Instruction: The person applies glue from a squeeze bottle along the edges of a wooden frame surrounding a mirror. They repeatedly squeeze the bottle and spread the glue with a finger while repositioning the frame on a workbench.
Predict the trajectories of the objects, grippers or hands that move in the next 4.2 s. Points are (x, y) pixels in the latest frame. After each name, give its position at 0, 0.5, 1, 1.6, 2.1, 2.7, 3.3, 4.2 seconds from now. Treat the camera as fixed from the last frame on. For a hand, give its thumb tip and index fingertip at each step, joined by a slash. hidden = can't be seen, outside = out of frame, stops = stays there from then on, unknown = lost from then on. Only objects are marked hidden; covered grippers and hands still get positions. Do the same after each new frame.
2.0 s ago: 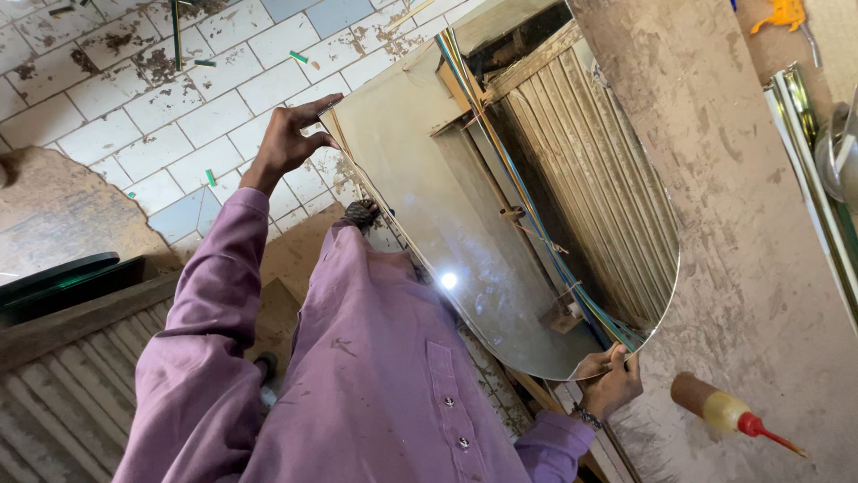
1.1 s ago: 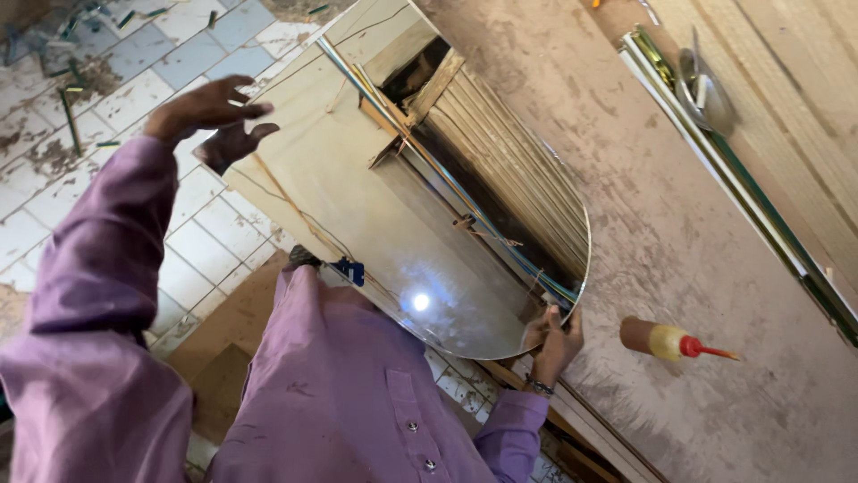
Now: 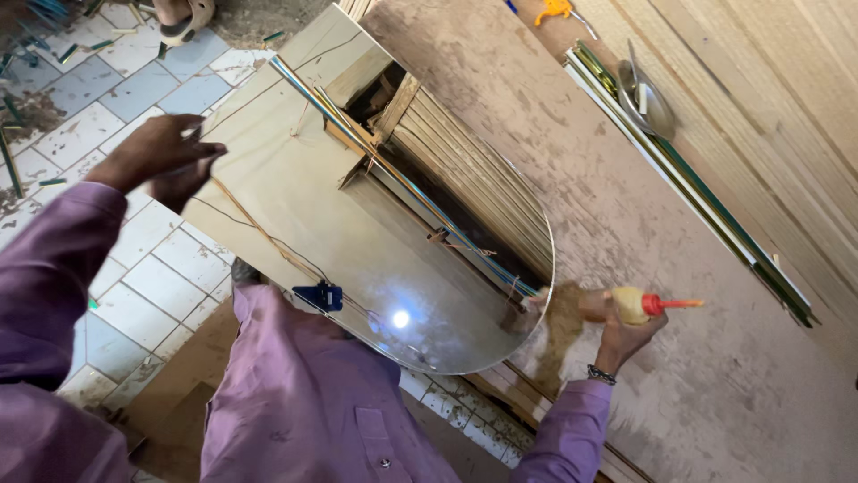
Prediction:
arched mirror with wooden frame: (369, 201) (359, 181) stops
squeeze bottle of amber glue with red nozzle: (623, 305) (255, 34) outside outside (225, 25) (218, 70) (177, 120) outside
left hand: (223, 149)/(204, 110) (264, 93)/outside (205, 2)/outside (242, 4)/(251, 6) (226, 35)/(233, 37) (218, 81)/(229, 84) (180, 128)/(186, 126) (4, 140)/(13, 116)
right hand: (607, 292)/(653, 297) (320, 53)/(310, 45) (321, 28)/(341, 6) (324, 22)/outside (317, 36)/(314, 32) (297, 64)/(292, 37) (262, 106)/(251, 70) (245, 142)/(232, 107)

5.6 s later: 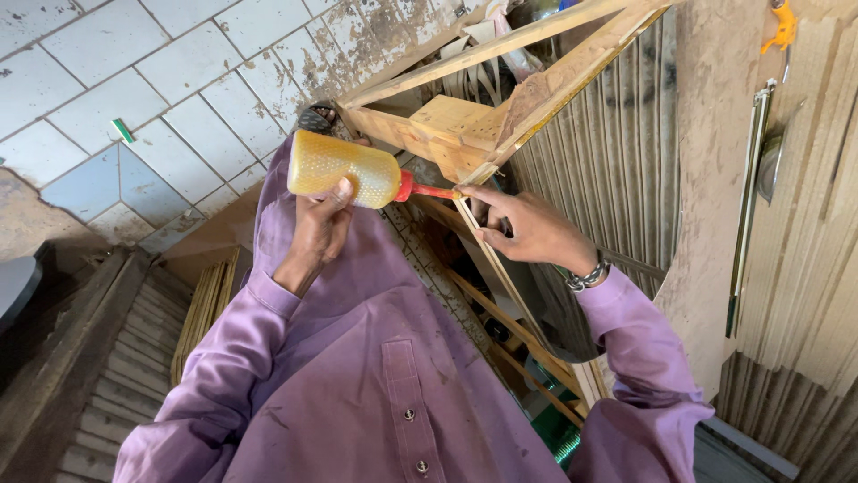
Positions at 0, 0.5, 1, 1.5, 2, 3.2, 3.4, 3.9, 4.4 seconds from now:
squeeze bottle of amber glue with red nozzle: (349, 172) (361, 157) (447, 37) outside outside outside outside (539, 8) (504, 42)
left hand: (348, 179)/(341, 143) (372, 217)/(344, 133) (460, 80)/(440, 20) outside outside outside outside (537, 11)/(526, 2) (498, 41)/(486, 36)
right hand: (484, 236)/(461, 184) (537, 205)/(497, 167) (519, 204)/(491, 173) (651, 46)/outside (650, 41)/outside (650, 43)/outside (650, 49)/(657, 8) (639, 79)/(626, 35) (616, 101)/(608, 57)

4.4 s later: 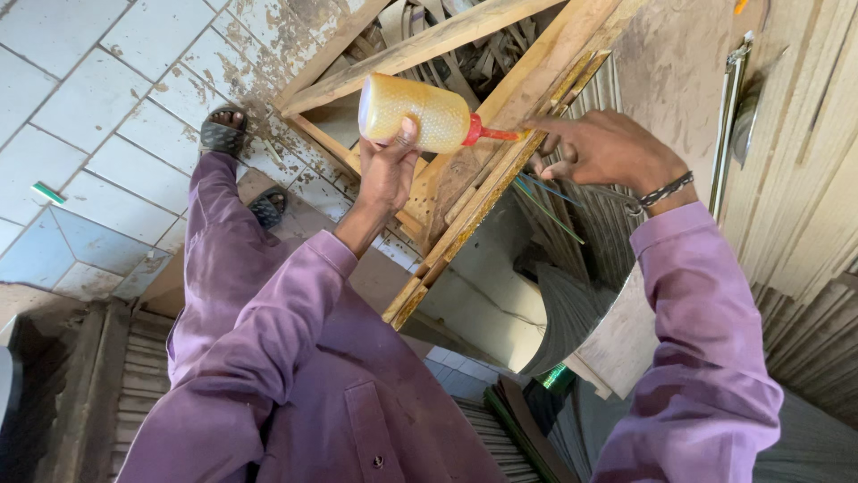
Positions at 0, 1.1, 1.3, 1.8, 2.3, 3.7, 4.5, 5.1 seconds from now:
squeeze bottle of amber glue with red nozzle: (417, 114) (304, 250) (294, 261) (255, 302) (268, 290) (296, 282) (602, 385) (609, 332)
left hand: (408, 123)/(398, 102) (296, 260)/(289, 224) (282, 271)/(283, 235) (239, 304)/(253, 267) (245, 290)/(270, 259) (256, 274)/(288, 268) (461, 329)/(454, 308) (489, 336)/(472, 316)
right hand: (546, 182)/(536, 122) (436, 338)/(408, 271) (427, 348)/(404, 284) (398, 386)/(381, 318) (415, 380)/(405, 314) (414, 398)/(395, 375) (593, 378)/(633, 401) (567, 314)/(595, 319)

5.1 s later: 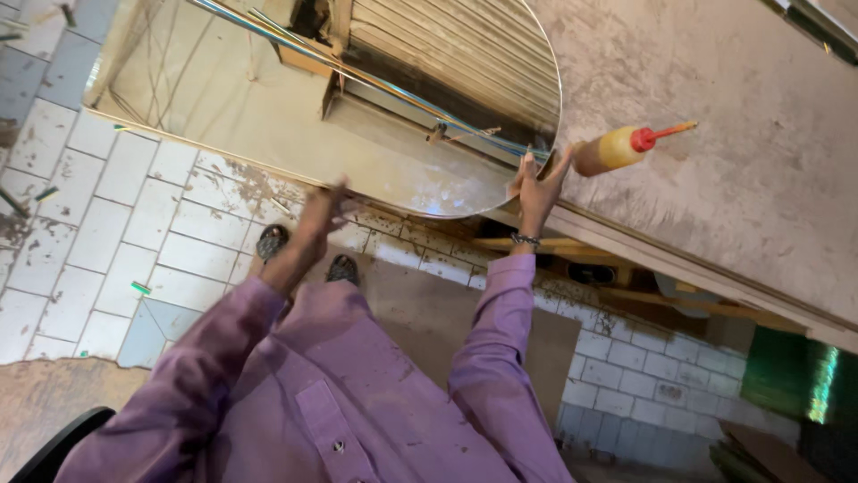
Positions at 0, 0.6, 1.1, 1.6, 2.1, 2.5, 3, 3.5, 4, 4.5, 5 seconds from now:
arched mirror with wooden frame: (349, 81) (339, 76) (338, 74) (341, 87) (293, 101) (266, 101) (284, 61) (319, 81) (284, 34) (272, 22) (277, 34)
left hand: (338, 176)/(342, 182) (337, 200)/(357, 165) (344, 206)/(343, 179) (355, 168)/(357, 179) (291, 192)/(298, 199) (228, 190)/(233, 204) (258, 141)/(262, 146) (270, 156)/(272, 149) (272, 156)/(277, 156) (276, 164)/(274, 152) (279, 165)/(283, 159)
right hand: (525, 165)/(573, 154) (522, 169)/(561, 153) (520, 170)/(558, 156) (520, 161)/(561, 147) (482, 235)/(497, 219) (410, 300)/(421, 287) (424, 270)/(489, 296) outside outside outside outside

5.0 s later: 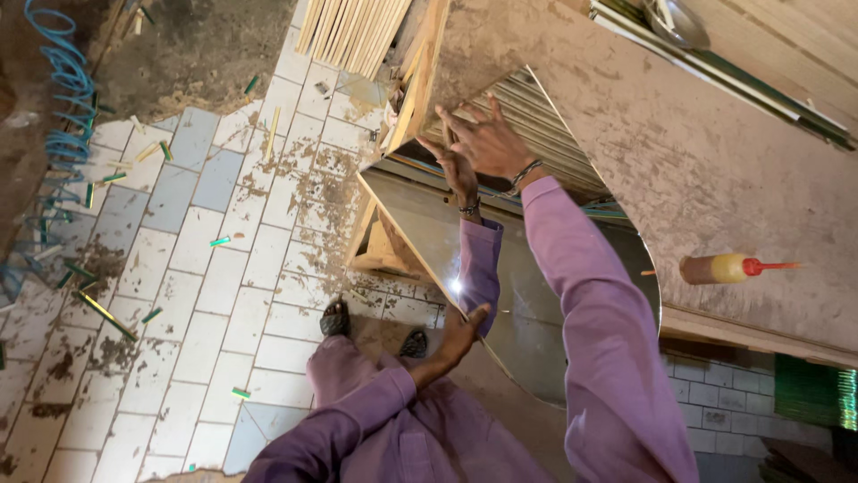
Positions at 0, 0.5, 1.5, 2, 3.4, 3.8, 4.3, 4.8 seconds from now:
arched mirror with wooden frame: (516, 228) (508, 228) (519, 231) (519, 236) (556, 221) stops
squeeze bottle of amber glue with red nozzle: (717, 268) (717, 268) (717, 268) (717, 268) (717, 268) (812, 234) (489, 390) (442, 372)
left hand: (484, 307)/(470, 293) (496, 316)/(448, 298) (490, 317)/(451, 299) (510, 331)/(472, 317) (550, 363)/(543, 348) (594, 345)/(574, 345) (533, 395)/(482, 435) (461, 382)/(425, 387)
right hand: (451, 148)/(440, 106) (605, 203)/(606, 202) (608, 207)/(610, 211) (610, 199)/(613, 204) (742, 260)/(781, 237) (790, 240)/(817, 196) (518, 358)/(474, 332) (456, 287)/(406, 275)

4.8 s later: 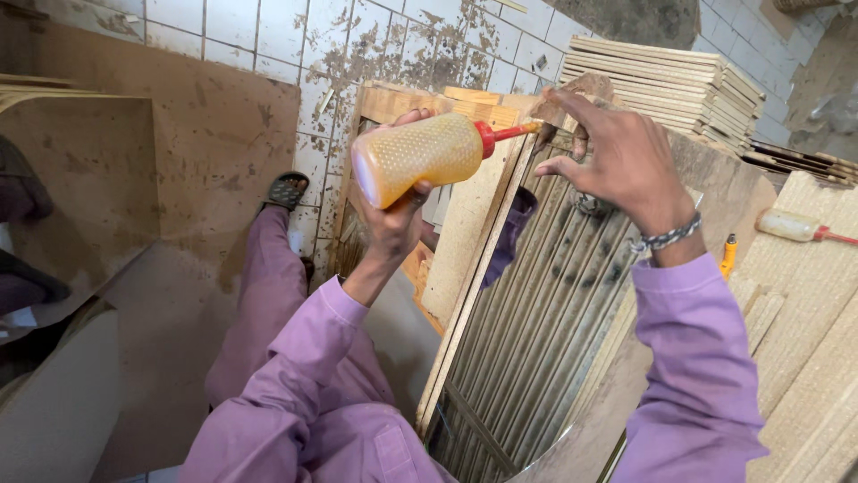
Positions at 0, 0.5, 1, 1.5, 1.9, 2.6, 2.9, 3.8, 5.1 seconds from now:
squeeze bottle of amber glue with red nozzle: (418, 157) (413, 153) (394, 199) (382, 258) (367, 311) (325, 443) (368, 424) (343, 402) (354, 416)
left hand: (429, 184)/(389, 125) (403, 167)/(389, 134) (381, 209)/(378, 189) (364, 272)/(368, 250) (349, 326)/(351, 302) (336, 474)/(301, 439) (386, 445)/(350, 423) (328, 430)/(318, 400) (339, 423)/(357, 400)
right hand: (537, 174)/(558, 92) (546, 166)/(528, 108) (547, 202)/(517, 162) (529, 265)/(487, 241) (520, 319)/(463, 294) (467, 388)/(438, 361) (490, 357)/(451, 331) (471, 430)/(427, 407) (473, 482)/(430, 470)

